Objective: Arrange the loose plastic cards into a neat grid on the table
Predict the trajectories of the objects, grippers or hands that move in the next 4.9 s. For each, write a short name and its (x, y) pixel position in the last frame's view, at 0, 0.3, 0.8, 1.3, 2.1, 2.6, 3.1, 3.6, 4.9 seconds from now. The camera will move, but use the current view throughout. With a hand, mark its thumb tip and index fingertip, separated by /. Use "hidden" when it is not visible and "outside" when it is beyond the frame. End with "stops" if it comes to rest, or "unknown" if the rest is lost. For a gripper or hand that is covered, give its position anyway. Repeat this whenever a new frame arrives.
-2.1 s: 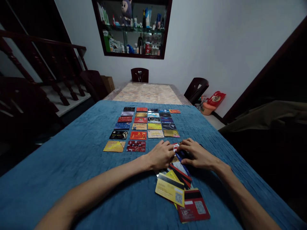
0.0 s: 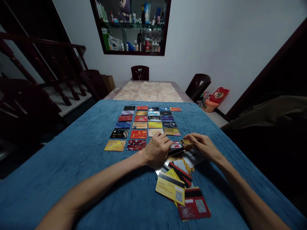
blue plastic card: (178, 148) (176, 144) (175, 144) (175, 144) (172, 139) (171, 138) (160, 135) (137, 125) (121, 126)
left hand: (170, 147)/(169, 147) (167, 144)/(167, 147) (164, 143)/(169, 144) (165, 144)/(170, 142) (162, 137)/(168, 135) (161, 136)/(168, 132) (150, 138)/(156, 128) (128, 130)/(135, 118) (115, 130)/(120, 125)
right hand: (186, 136)/(183, 141) (183, 146)/(179, 142) (184, 144)/(179, 143) (184, 144)/(177, 141) (178, 142)/(177, 135) (178, 141)/(178, 134) (169, 139)/(167, 129) (146, 129)/(145, 119) (127, 130)/(128, 124)

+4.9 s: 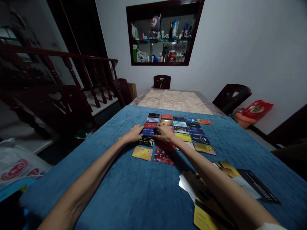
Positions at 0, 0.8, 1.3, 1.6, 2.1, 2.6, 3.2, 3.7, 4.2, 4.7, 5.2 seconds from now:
black plastic card: (259, 185) (259, 185) (259, 185) (259, 185) (259, 185) (259, 185) (259, 185) (255, 175) (267, 187) (276, 186) (261, 195)
left hand: (141, 135)/(146, 130) (141, 134)/(145, 132) (141, 133)/(145, 132) (140, 134)/(145, 130) (149, 129)/(150, 130) (169, 139)/(172, 141) (221, 173)/(220, 170) (247, 194)/(244, 189) (242, 196)/(240, 189) (245, 192)/(241, 186) (254, 178)/(254, 175)
right hand: (153, 136)/(154, 130) (154, 137)/(155, 132) (155, 136)/(155, 132) (159, 133)/(159, 129) (188, 130)/(187, 133) (223, 148)/(219, 149) (253, 161)/(247, 161) (244, 171)/(238, 165) (251, 170)/(250, 171) (273, 165)/(278, 176) (248, 170)/(243, 173)

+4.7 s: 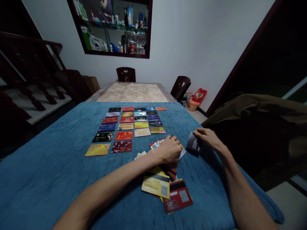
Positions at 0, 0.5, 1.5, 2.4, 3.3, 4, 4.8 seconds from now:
black plastic card: (194, 144) (185, 153) (176, 146) (173, 140) (169, 135) (165, 134) (154, 134)
left hand: (179, 155)/(177, 152) (182, 144)/(182, 142) (169, 142)/(171, 142) (163, 139)/(170, 135) (158, 132)/(165, 129) (156, 131)/(162, 129) (146, 136)/(151, 127)
right hand: (193, 132)/(196, 138) (179, 139)/(178, 143) (179, 138)/(177, 139) (181, 141)/(177, 139) (175, 139)/(173, 130) (172, 138)/(171, 130) (163, 137)/(160, 128)

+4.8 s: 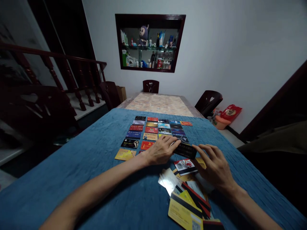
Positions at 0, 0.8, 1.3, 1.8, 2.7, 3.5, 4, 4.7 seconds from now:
black plastic card: (185, 151) (151, 124) (142, 115) (140, 116) (141, 118) stops
left hand: (174, 150)/(181, 142) (144, 128)/(150, 121) (136, 119)/(140, 114) (135, 118)/(139, 116) (136, 120)/(140, 118) (136, 116)/(138, 117) (143, 119)/(143, 121) (169, 159)/(170, 162)
right hand: (194, 156)/(192, 145) (159, 129)/(155, 120) (149, 120)/(147, 114) (146, 119)/(144, 115) (146, 120)/(144, 118) (149, 119)/(146, 118) (154, 121)/(153, 123) (173, 139)/(172, 142)

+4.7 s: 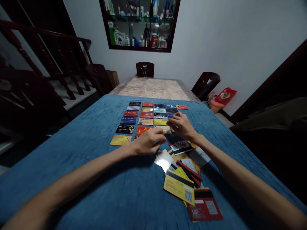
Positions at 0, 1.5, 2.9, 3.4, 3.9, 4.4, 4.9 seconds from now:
yellow card with magnetic stripe: (179, 187) (171, 159) (166, 147) (171, 147) (172, 152) (167, 149) (168, 145)
left hand: (163, 141)/(165, 144) (169, 167)/(171, 165) (156, 153)/(166, 147) (161, 157)/(167, 153) (165, 157)/(166, 152) (159, 152)/(163, 144) (160, 152)/(165, 141)
right hand: (168, 123)/(167, 125) (175, 159)/(173, 155) (176, 149)/(177, 152) (179, 144)/(177, 143) (174, 151)/(168, 145) (175, 154)/(168, 146) (182, 148)/(174, 143)

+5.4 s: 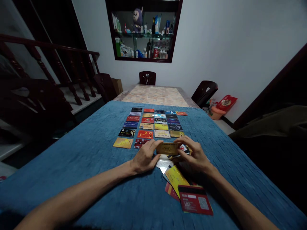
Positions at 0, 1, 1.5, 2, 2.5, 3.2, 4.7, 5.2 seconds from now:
yellow card with magnetic stripe: (167, 149) (166, 146) (175, 138) (186, 122) (187, 115) stops
left hand: (159, 154)/(164, 142) (161, 154)/(164, 140) (167, 147)/(169, 134) (180, 129)/(180, 121) (182, 120)/(180, 117) (181, 118)/(180, 117) (184, 118)/(184, 118) (184, 131)/(185, 131)
right hand: (179, 149)/(174, 145) (174, 150)/(169, 140) (181, 144)/(175, 133) (189, 128)/(186, 120) (189, 120)/(187, 116) (188, 119)/(186, 116) (192, 120)/(189, 117) (193, 127)/(190, 128)

